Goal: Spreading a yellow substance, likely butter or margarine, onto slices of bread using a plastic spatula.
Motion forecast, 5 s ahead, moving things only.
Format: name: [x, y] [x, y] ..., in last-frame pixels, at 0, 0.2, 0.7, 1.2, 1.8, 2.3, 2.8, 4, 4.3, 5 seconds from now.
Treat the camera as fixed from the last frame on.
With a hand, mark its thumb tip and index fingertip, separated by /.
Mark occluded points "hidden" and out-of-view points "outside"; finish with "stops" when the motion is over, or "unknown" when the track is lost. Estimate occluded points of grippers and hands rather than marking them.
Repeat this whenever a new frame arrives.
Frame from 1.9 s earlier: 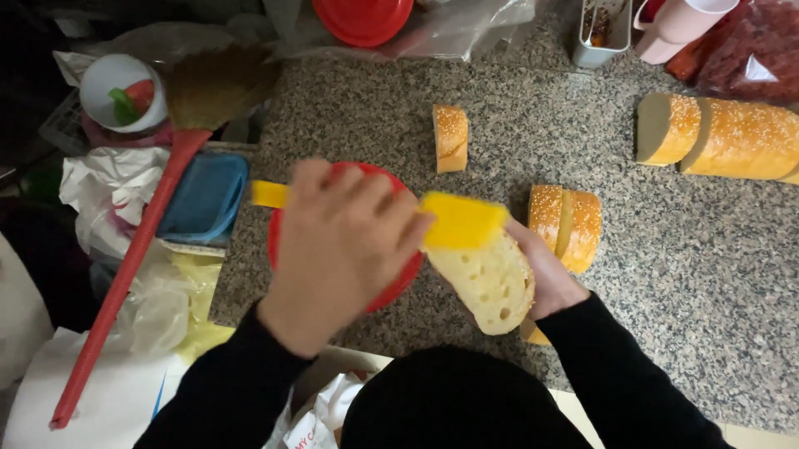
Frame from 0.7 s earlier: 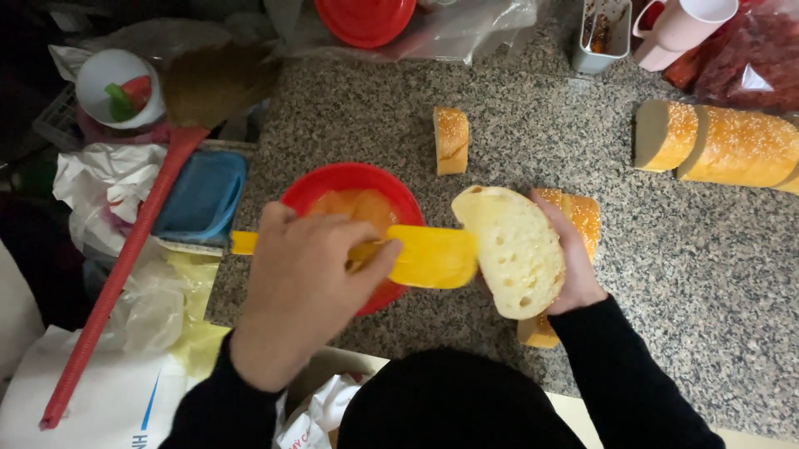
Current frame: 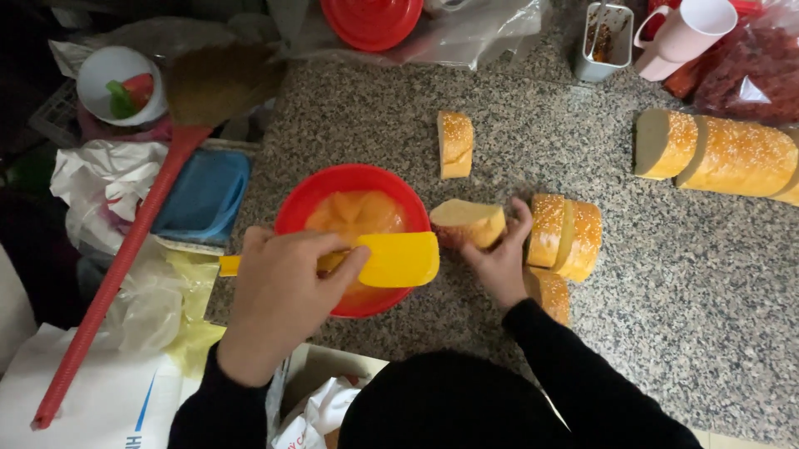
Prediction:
yellow plastic spatula: [350, 261] [332, 262] [330, 248] [337, 238] [344, 240] [346, 245] [375, 214] [387, 235] [325, 233] [342, 245]
sesame bread slice: [468, 224] [466, 236] [455, 232] [480, 242] [484, 256] [486, 260] [466, 258] [499, 271] [500, 259] [489, 256]
left hand: [366, 252]/[356, 258] [347, 253]/[339, 258] [347, 241]/[332, 252] [357, 241]/[362, 256] [361, 246]/[356, 255] [367, 241]/[356, 253] [375, 197]/[377, 200] [405, 224]/[391, 246] [340, 230]/[329, 235] [363, 248]/[373, 261]
right hand: [461, 240]/[509, 201] [454, 266]/[502, 216] [436, 258]/[468, 201] [496, 245]/[490, 193] [520, 214]/[475, 219] [517, 218]/[475, 224] [498, 202]/[457, 215] [532, 215]/[480, 226] [529, 209]/[482, 213] [519, 217]/[470, 221]

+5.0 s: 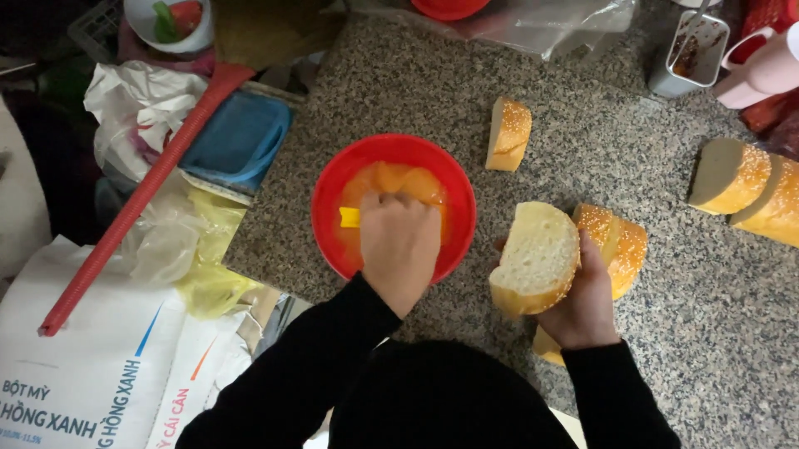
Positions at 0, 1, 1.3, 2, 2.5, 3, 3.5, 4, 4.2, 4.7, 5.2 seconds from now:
yellow plastic spatula: [387, 217] [471, 238] [466, 238] [511, 208] [383, 197] [395, 220] [405, 211] [445, 237] [467, 229] [511, 220] [476, 247]
sesame bread slice: [537, 258] [543, 230] [546, 246] [535, 289] [544, 270] [546, 266] [547, 255] [563, 255] [550, 267] [542, 302] [594, 305]
left hand: [408, 224]/[416, 240] [481, 242]/[482, 231] [488, 238]/[462, 233] [544, 209]/[501, 207] [404, 195]/[383, 198] [407, 222]/[406, 239] [415, 208]/[405, 213] [436, 231]/[457, 224] [483, 237]/[465, 217] [514, 216]/[522, 214] [508, 253]/[481, 244]
right hand: [582, 225]/[523, 219] [589, 205]/[534, 189] [582, 207]/[517, 209] [546, 233]/[502, 240] [570, 229]/[522, 236] [578, 229]/[524, 232] [582, 221]/[533, 221] [596, 219]/[537, 219] [581, 221]/[510, 232] [537, 245]/[499, 240] [620, 250]/[570, 260]

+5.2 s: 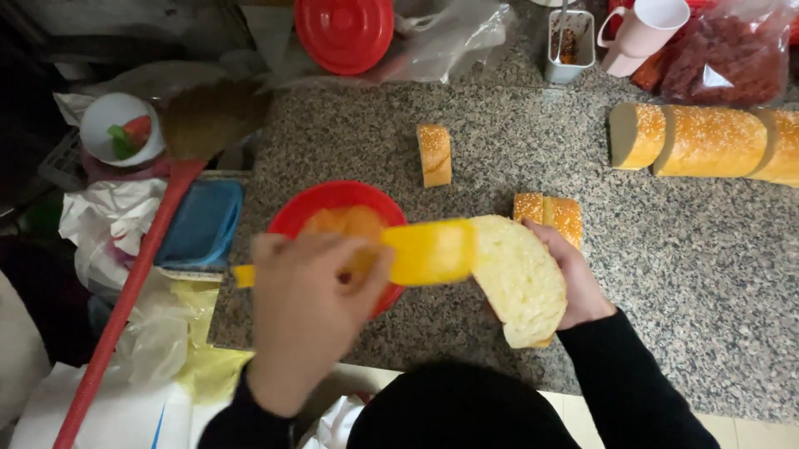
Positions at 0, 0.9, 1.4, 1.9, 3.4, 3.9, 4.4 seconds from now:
yellow plastic spatula: [375, 258] [465, 315] [458, 323] [470, 316] [446, 320] [375, 312] [268, 296]
sesame bread slice: [521, 279] [585, 321] [572, 313] [568, 299] stops
sesame bread slice: [637, 135] [637, 135] [637, 135] [637, 135] [588, 130] [547, 157] [485, 196]
left hand: [396, 256]/[384, 255] [481, 313]/[469, 318] [474, 322]/[460, 324] [483, 313]/[467, 318] [467, 324]/[444, 313] [380, 315]/[364, 301] [271, 307]/[276, 304]
right hand: [528, 225]/[493, 246] [607, 289]/[605, 279] [586, 285]/[579, 278] [618, 280]/[600, 271] [573, 131]/[612, 112] unknown

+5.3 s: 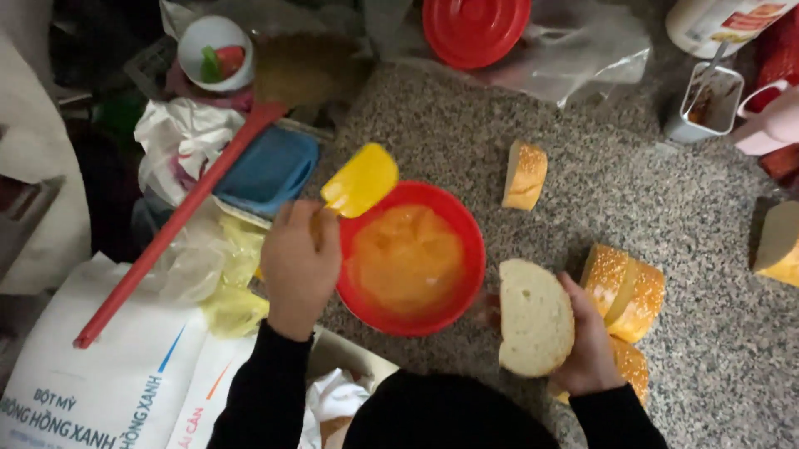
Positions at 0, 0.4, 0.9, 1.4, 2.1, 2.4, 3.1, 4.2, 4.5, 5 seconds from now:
yellow plastic spatula: [328, 207] [396, 269] [405, 269] [424, 242] [451, 263] [452, 253] [436, 270] [408, 269] [405, 261] [466, 254]
sesame bread slice: [536, 318] [527, 307] [533, 308] [533, 288] [533, 305] [543, 323] [550, 326] [540, 304] [537, 294] [537, 290]
left hand: [331, 217]/[328, 221] [403, 264]/[396, 281] [418, 274]/[411, 276] [429, 249]/[423, 239] [463, 260]/[451, 261] [470, 250]/[456, 248] [454, 261]/[445, 266] [420, 272]/[413, 279] [412, 259]/[407, 262] [482, 246]/[473, 245]
right hand: [564, 273]/[501, 277] [563, 272]/[516, 268] [569, 268]/[519, 271] [578, 250]/[526, 245] [579, 260]/[529, 250] [575, 263]/[532, 271] [580, 270]/[539, 278] [586, 274]/[532, 266] [590, 268]/[530, 260] [581, 255]/[523, 252]

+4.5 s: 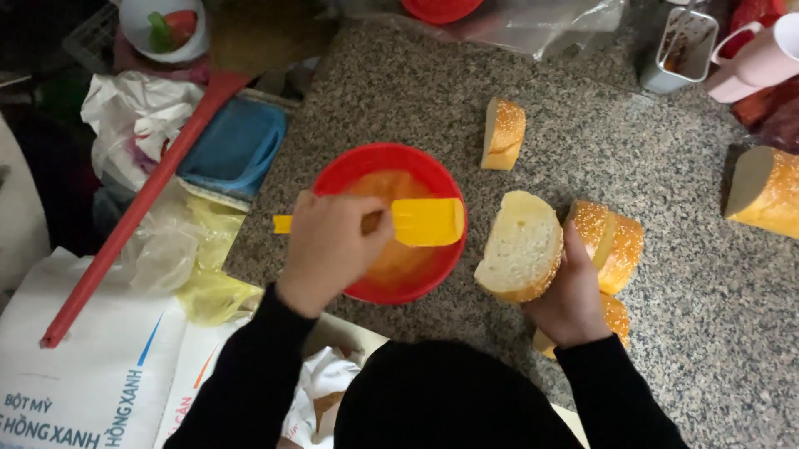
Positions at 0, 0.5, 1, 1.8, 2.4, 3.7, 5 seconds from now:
yellow plastic spatula: [385, 223] [446, 205] [444, 227] [489, 250] [375, 231] [431, 264] [448, 265]
sesame bread slice: [521, 247] [517, 243] [527, 250] [521, 306] [530, 266] [542, 232] [526, 265]
left hand: [391, 220]/[386, 224] [462, 196]/[453, 195] [456, 224]/[446, 225] [497, 247]/[499, 230] [395, 227]/[380, 242] [441, 266]/[445, 253] [467, 254]/[427, 267]
right hand: [572, 216]/[512, 215] [563, 205]/[505, 207] [561, 208]/[497, 215] [525, 249]/[500, 237] [565, 228]/[517, 234] [574, 202]/[527, 201] [555, 214]/[521, 228]

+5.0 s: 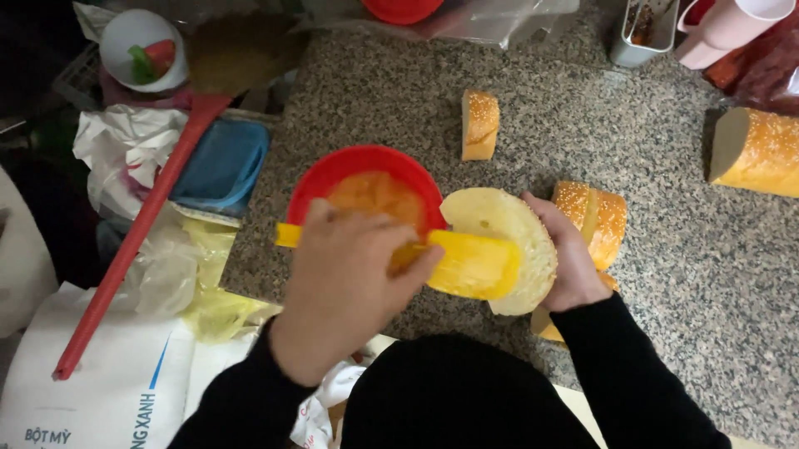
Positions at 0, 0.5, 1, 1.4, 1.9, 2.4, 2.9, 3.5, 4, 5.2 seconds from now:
yellow plastic spatula: [418, 253] [397, 248] [394, 252] [378, 252] [352, 240] [348, 231] [357, 224] [364, 231] [372, 196] [384, 174]
sesame bread slice: [504, 248] [523, 244] [522, 238] [512, 207] [484, 225] [486, 222] [497, 246] [505, 252] [491, 238] [507, 260]
left hand: [434, 240]/[400, 258] [424, 235]/[396, 267] [421, 243]/[402, 257] [398, 239]/[381, 252] [373, 234]/[353, 239] [369, 226]/[358, 238] [371, 225]/[376, 241] [381, 228]/[373, 236] [394, 196]/[374, 192] [409, 166]/[385, 185]
right hand: [526, 195]/[496, 212] [553, 192]/[506, 203] [554, 188]/[503, 199] [537, 189]/[530, 172] [477, 265]/[513, 198] [469, 246]/[500, 185] [529, 212]/[499, 200] [535, 207]/[488, 216] [527, 190]/[489, 200] [526, 201]/[481, 209]

